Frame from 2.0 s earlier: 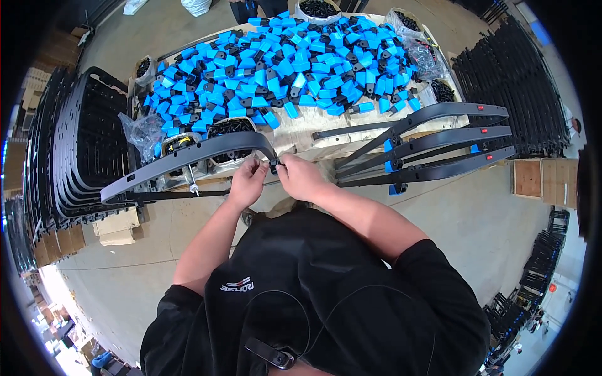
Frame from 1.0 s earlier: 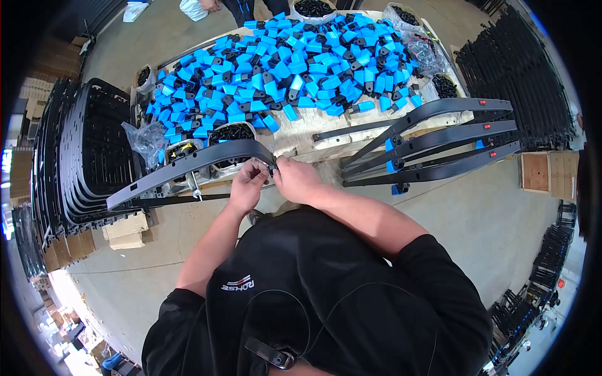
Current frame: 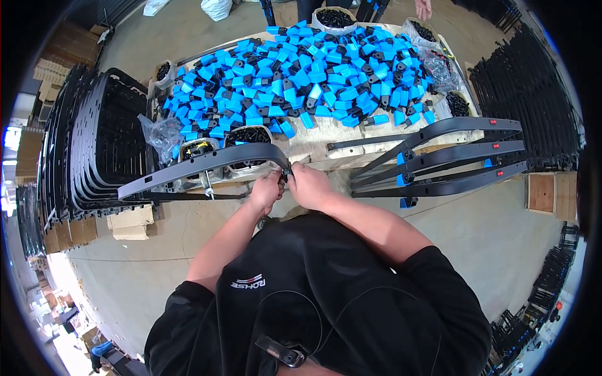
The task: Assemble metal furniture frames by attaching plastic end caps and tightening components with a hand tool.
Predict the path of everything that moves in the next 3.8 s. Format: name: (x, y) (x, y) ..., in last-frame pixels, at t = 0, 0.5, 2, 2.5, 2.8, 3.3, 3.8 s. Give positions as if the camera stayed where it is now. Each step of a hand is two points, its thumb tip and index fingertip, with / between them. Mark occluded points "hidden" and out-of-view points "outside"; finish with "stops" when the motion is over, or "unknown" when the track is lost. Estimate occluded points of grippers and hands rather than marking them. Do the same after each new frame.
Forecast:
blue and black plastic end cap: hidden hidden (188, 219) (168, 225) (167, 222) (177, 205) (173, 205)
small black bolt: hidden hidden (174, 233) (160, 237) (160, 232) (165, 204) (161, 204)
left hand: (278, 171)/(282, 180) (279, 170)/(282, 181) (179, 243)/(174, 231) (160, 243)/(158, 235) (161, 238)/(160, 234) (161, 205)/(164, 207) (160, 200)/(162, 204)
right hand: (290, 179)/(298, 176) (291, 179)/(298, 176) (188, 217)/(175, 222) (166, 223)/(158, 227) (163, 221)/(159, 223) (173, 217)/(180, 216) (167, 215)/(170, 208)

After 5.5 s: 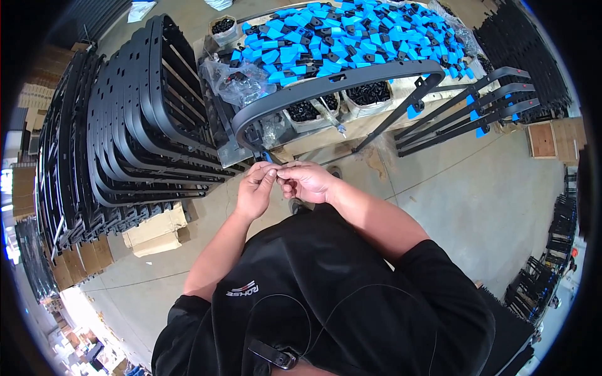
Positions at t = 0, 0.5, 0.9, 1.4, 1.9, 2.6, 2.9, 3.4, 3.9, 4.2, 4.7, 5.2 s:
left hand: (275, 173)/(279, 170) (259, 160)/(253, 163) stops
right hand: (281, 169)/(279, 175) (270, 157)/(270, 154) (266, 154)/(267, 151) (268, 156)/(270, 157) (266, 148)/(269, 161) (268, 156)/(266, 151) (267, 155)/(269, 158) (264, 147)/(268, 152) (266, 148)/(270, 153) (266, 147)/(268, 149) (266, 146)/(269, 152) (323, 116)/(327, 95)

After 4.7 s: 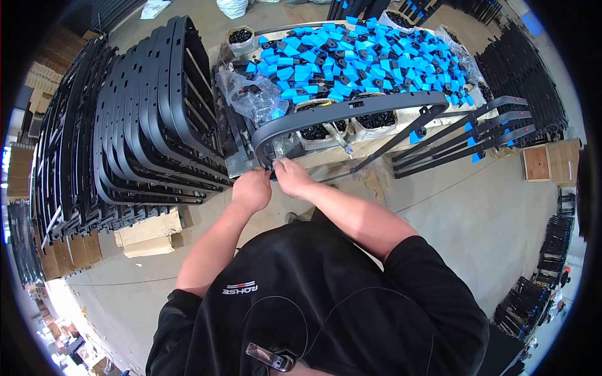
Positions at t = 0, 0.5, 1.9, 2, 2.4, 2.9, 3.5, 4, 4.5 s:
silver ratchet wrench: (340, 140) hidden (312, 187) (315, 187) (324, 191) (301, 184) (286, 203) (282, 203) (289, 200)
yellow and black T-handle hex key: (334, 125) hidden (250, 179) stops
left hand: (268, 175)/(261, 179) (268, 174)/(262, 179) (252, 172)/(247, 173) (252, 173)/(248, 173) (253, 172)/(248, 173) (252, 169)/(252, 169) (257, 170)/(256, 172) stops
right hand: (275, 161)/(276, 167) (329, 137)/(335, 117) (309, 196)/(314, 195) (313, 197)/(317, 197) (320, 200)/(325, 201) (297, 187)/(301, 180) (274, 190)/(276, 191) (278, 191)/(285, 188) (276, 191)/(282, 187)

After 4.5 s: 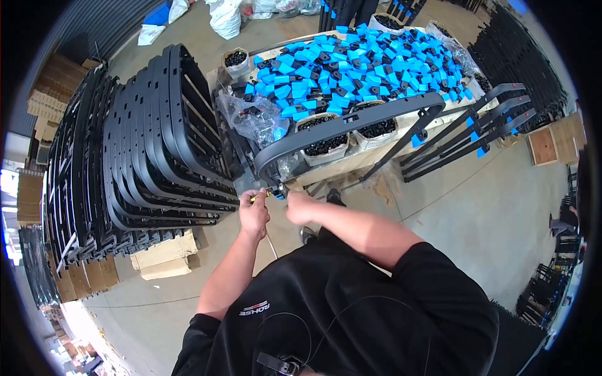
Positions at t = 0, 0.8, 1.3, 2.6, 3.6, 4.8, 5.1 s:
silver ratchet wrench: (297, 216) (285, 221) (297, 214) (296, 212) (291, 213) (324, 191) (368, 202)
yellow and black T-handle hex key: (258, 198) (257, 199) (257, 198) (258, 199) (256, 201) (246, 202) (265, 210)
left hand: (263, 190)/(260, 195) (259, 192)/(256, 196) (261, 189)/(258, 194) (261, 191)/(258, 194) (261, 192)/(259, 195) (268, 195)/(261, 199) (265, 217)/(266, 215)
right hand: (284, 208)/(290, 204) (274, 213)/(277, 220) (292, 211)/(295, 206) (288, 217)/(295, 208) (289, 221)/(294, 208) (316, 197)/(316, 197) (357, 199)/(363, 196)

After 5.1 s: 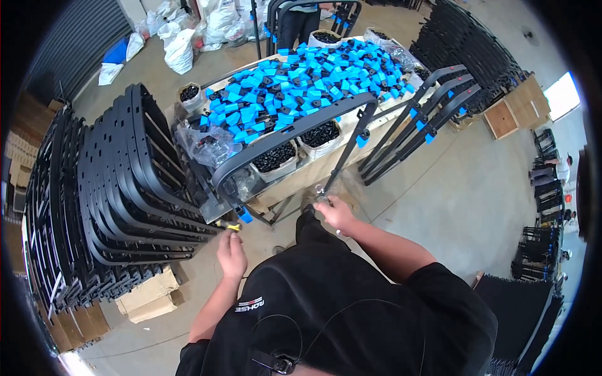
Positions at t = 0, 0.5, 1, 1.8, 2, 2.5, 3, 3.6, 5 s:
silver ratchet wrench: (327, 206) (317, 169) (355, 163) (371, 157) (358, 161) (364, 168) (369, 134) (371, 165) (369, 168)
yellow and black T-handle hex key: (233, 228) (330, 168) (382, 144) (364, 137) (365, 141) (362, 141) (365, 136) stops
left hand: (234, 235)/(235, 233) (313, 182)/(308, 182) (354, 158)/(352, 160) (367, 146)/(363, 145) (360, 161)/(348, 163) (364, 162)/(357, 161) (365, 133)/(368, 137) (372, 158)/(366, 162) (366, 160)/(358, 163)
right hand: (316, 205)/(323, 202) (329, 169)/(318, 174) (383, 141)/(381, 143) (371, 127)/(368, 137) (367, 129)/(367, 142) (366, 130)/(362, 140) (365, 134)/(367, 137) stops

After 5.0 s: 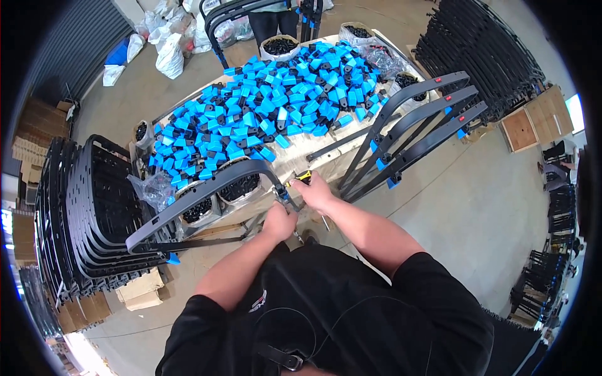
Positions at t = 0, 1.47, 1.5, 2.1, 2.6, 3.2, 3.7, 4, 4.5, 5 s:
black U-shaped metal frame: (191, 198) (191, 198) (191, 198) (191, 198) (191, 198) (191, 198) (198, 203) (193, 206) (182, 211) (198, 210)
blue and black plastic end cap: (284, 196) (284, 196) (284, 196) (284, 196) (284, 196) (284, 196) (286, 190) (278, 192) (273, 203) (292, 192)
silver ratchet wrench: (292, 224) (281, 219) (276, 219) (198, 217) stops
yellow and black T-handle hex key: (303, 179) (302, 178) (302, 178) (318, 173) (223, 211) (199, 192) stops
left hand: (293, 213)/(285, 214) (285, 212)/(281, 211) (283, 213)/(280, 213) (208, 212)/(199, 205) (214, 257)/(213, 252) (192, 265)/(184, 259) (179, 244)/(177, 244) (181, 251)/(181, 254) (174, 251)/(176, 260) (185, 252)/(176, 247)
right hand: (292, 183)/(304, 179) (304, 196)/(312, 185) (304, 194)/(312, 182) (305, 176)/(322, 165) (225, 219)/(226, 214) (265, 223)/(276, 216) (289, 187)/(301, 182) (279, 198)/(284, 200) (276, 196)/(288, 202) (291, 195)/(306, 179)

